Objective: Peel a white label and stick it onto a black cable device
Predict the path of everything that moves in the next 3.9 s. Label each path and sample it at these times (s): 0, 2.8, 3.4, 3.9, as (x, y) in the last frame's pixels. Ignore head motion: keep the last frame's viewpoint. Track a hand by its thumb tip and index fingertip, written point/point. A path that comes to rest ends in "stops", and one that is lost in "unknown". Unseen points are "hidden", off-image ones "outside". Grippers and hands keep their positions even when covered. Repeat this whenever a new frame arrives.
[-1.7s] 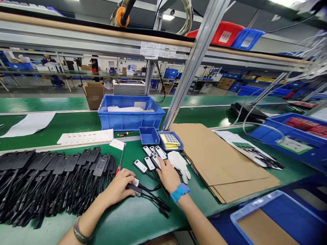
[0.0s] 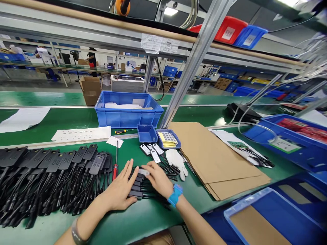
bunch of labeled black cable devices: (141, 186) (260, 218) stops
small bunch of labeled black cable devices: (153, 151) (153, 151) (142, 172) (148, 177)
left hand: (134, 199)/(139, 170) (137, 162)/(142, 153) (137, 175)/(138, 172) (145, 185)/(146, 179)
right hand: (151, 171)/(144, 165) (229, 169)/(223, 167) (156, 171)/(149, 161) (163, 178)/(154, 169)

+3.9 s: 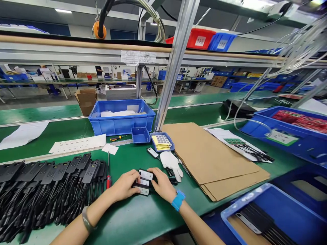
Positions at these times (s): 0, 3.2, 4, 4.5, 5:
small bunch of labeled black cable devices: (145, 182) hidden (257, 240) stops
white label sheet: (78, 144) hidden hidden (140, 207) (141, 205)

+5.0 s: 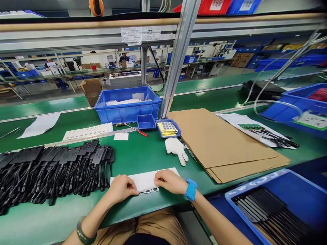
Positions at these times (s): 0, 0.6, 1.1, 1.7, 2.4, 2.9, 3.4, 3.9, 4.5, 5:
white label sheet: (145, 182) (148, 181) (152, 178) (151, 178) (152, 178) (153, 177) (153, 175) (156, 173) (155, 169) (153, 173)
left hand: (137, 193)/(135, 193) (129, 188)/(129, 193) (134, 184)/(134, 189) (123, 184)/(125, 192) (123, 181)/(125, 185) (134, 175)/(133, 179) (129, 179)/(129, 178) (132, 167)/(137, 168) (131, 161)/(127, 153) (129, 164)/(123, 157)
right hand: (157, 182)/(158, 186) (153, 181)/(155, 186) (155, 182)/(157, 184) (155, 178)/(156, 181) (156, 177)/(157, 180) (155, 171)/(156, 175) (155, 168)/(157, 172) (156, 168)/(156, 170) (164, 154)/(163, 159) (168, 165)/(165, 164)

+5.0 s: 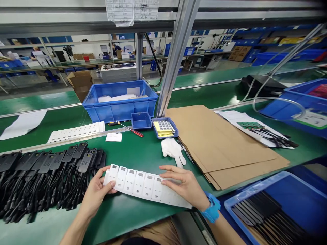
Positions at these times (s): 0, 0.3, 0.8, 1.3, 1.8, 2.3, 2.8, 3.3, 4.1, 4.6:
white label sheet: (146, 186) (146, 185) (143, 180) (119, 144) stops
white label: (158, 189) (158, 188) (163, 190) (163, 167) (124, 156) (121, 162) (122, 163) (123, 162) (123, 164) (118, 163)
black cable device: (85, 162) (85, 162) (85, 162) (83, 166) (118, 164) (126, 167) (126, 168) (126, 168) (127, 169) (121, 168)
left hand: (117, 180)/(112, 168) (115, 182)/(110, 169) (112, 174)/(107, 163) (79, 173)/(71, 161) (118, 164)/(119, 161) (122, 170)/(124, 159) (123, 168)/(125, 159) (124, 168)/(125, 158) (122, 164)/(126, 161) (117, 161)/(119, 158)
right hand: (164, 180)/(160, 177) (166, 180)/(163, 178) (175, 185)/(172, 187) (176, 172)/(171, 164) (129, 146)/(130, 148) (121, 156)/(122, 156) (123, 156)/(123, 156) (123, 156)/(124, 156) (124, 157)/(125, 151) (121, 162)/(118, 154)

